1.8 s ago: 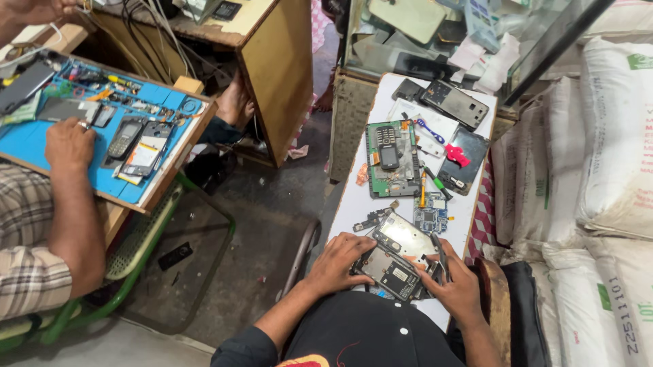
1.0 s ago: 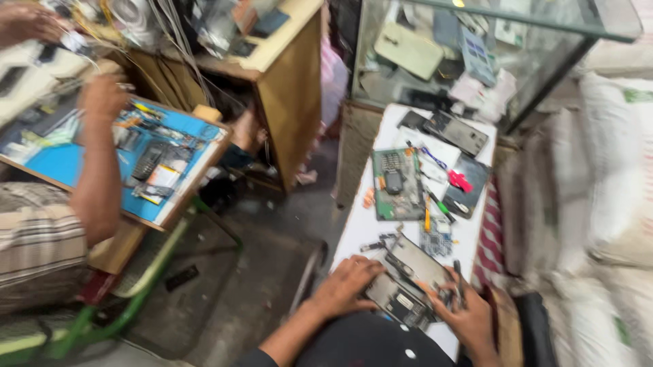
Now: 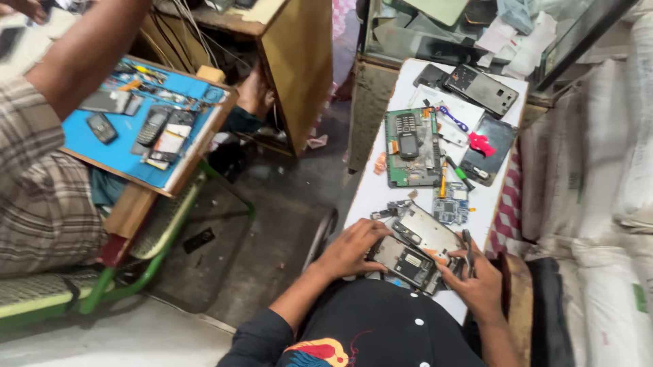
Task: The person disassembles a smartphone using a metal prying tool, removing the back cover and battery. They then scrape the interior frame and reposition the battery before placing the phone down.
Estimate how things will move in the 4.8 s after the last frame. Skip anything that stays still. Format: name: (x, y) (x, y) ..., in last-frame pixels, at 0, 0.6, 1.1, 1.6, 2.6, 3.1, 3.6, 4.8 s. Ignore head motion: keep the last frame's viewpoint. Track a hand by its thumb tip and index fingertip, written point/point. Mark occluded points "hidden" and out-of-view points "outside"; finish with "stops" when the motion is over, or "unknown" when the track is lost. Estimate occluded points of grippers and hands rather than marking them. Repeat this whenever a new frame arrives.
slim grey brush-like tool: (469, 253) (475, 261) (477, 266) (469, 262) (470, 261) (469, 261) (475, 258) (449, 251)
left hand: (385, 272)/(392, 233) (384, 268)/(389, 228) (388, 254)/(388, 214) (391, 245)/(388, 202) (389, 249)/(387, 208) (381, 252)/(380, 213) (379, 257)/(381, 215) (384, 261)/(390, 224)
right hand: (445, 271)/(460, 251) (445, 274)/(457, 262) (443, 279)/(451, 263) (439, 277)/(448, 262) (438, 273)/(450, 254) (436, 269)/(455, 243) (439, 268)/(458, 244) (430, 272)/(451, 235)

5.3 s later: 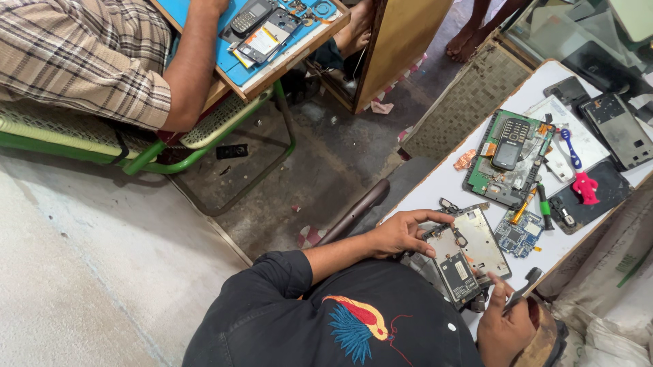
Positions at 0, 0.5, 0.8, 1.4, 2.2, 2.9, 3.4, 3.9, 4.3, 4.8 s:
opened smartphone with black battery: (452, 265) (462, 264) (466, 263) (465, 256) (441, 215) (441, 231) stops
slim grey brush-like tool: (521, 292) (497, 285) (498, 284) (500, 287) (593, 345) (595, 342) stops
left hand: (434, 254)/(452, 220) (446, 257)/(467, 222) (453, 257)/(471, 221) (456, 263)/(477, 206) (424, 202)/(444, 181) (431, 217)/(450, 194) (432, 217)/(450, 194) (429, 217)/(448, 193) stops
right hand: (495, 288)/(496, 279) (455, 303)/(486, 268) (456, 296)/(484, 266) (460, 294)/(487, 267) (609, 356)/(591, 328) (612, 347)/(586, 323) (612, 349)/(583, 325) (612, 348)/(584, 323) (609, 346)/(581, 322) (609, 343)/(582, 320)

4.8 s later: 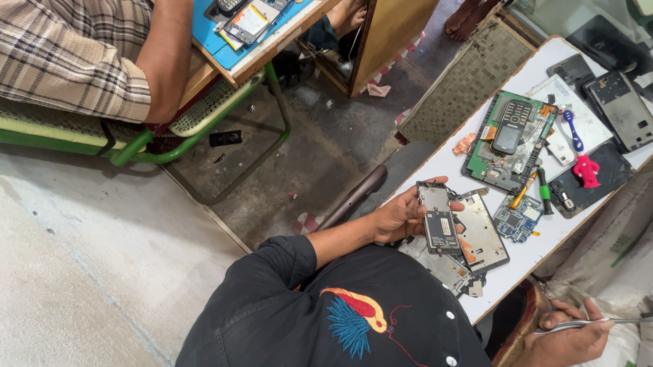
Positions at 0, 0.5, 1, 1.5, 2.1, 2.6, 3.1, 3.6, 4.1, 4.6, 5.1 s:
opened smartphone with black battery: (438, 218) (437, 218) (438, 217) (443, 217) (468, 216) (477, 196) (501, 216) (502, 221) (500, 225) stops
slim grey brush-like tool: (594, 322) (593, 321) (593, 321) (583, 316) (596, 309) (588, 285) (475, 237) (517, 235) (510, 235) (513, 229) (502, 241)
left hand: (425, 207)/(447, 177) (425, 207)/(448, 177) (425, 207)/(448, 177) (430, 212)/(449, 173) (461, 224)/(473, 171) (472, 175)/(493, 180) (493, 193)/(515, 205) (487, 196)/(515, 209) (483, 199)/(514, 215) (482, 204)/(502, 214) (488, 205)/(507, 212)
right hand: (609, 327)/(583, 304) (608, 327)/(581, 304) (607, 327)/(581, 305) (608, 318)/(579, 297) (608, 310)/(585, 291) (571, 283)/(559, 271) (479, 258)/(488, 229) (505, 259)/(510, 230) (502, 252)/(517, 233) (503, 248)/(521, 228) (503, 258)/(507, 251)

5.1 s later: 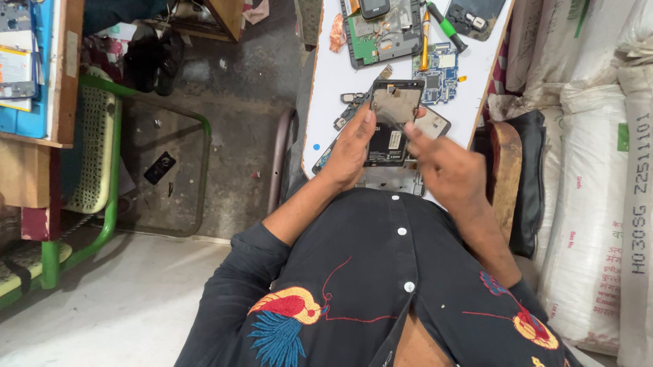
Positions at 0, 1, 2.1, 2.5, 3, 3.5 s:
opened smartphone with black battery: (394, 122) (383, 116) (369, 111) (371, 119) (364, 117) (365, 120)
slim grey brush-like tool: (413, 131) (428, 126) (419, 159) (398, 167) (416, 165) (421, 141)
left hand: (368, 109)/(401, 98) (370, 106)/(390, 102) (365, 102)/(384, 94) (355, 100)/(387, 93) (353, 106)/(385, 87) (354, 112)/(384, 85)
right hand: (425, 146)/(422, 139) (443, 139)/(432, 133) (426, 166)/(424, 151) (414, 174)/(411, 161) (417, 173)/(412, 155) (430, 164)/(429, 144)

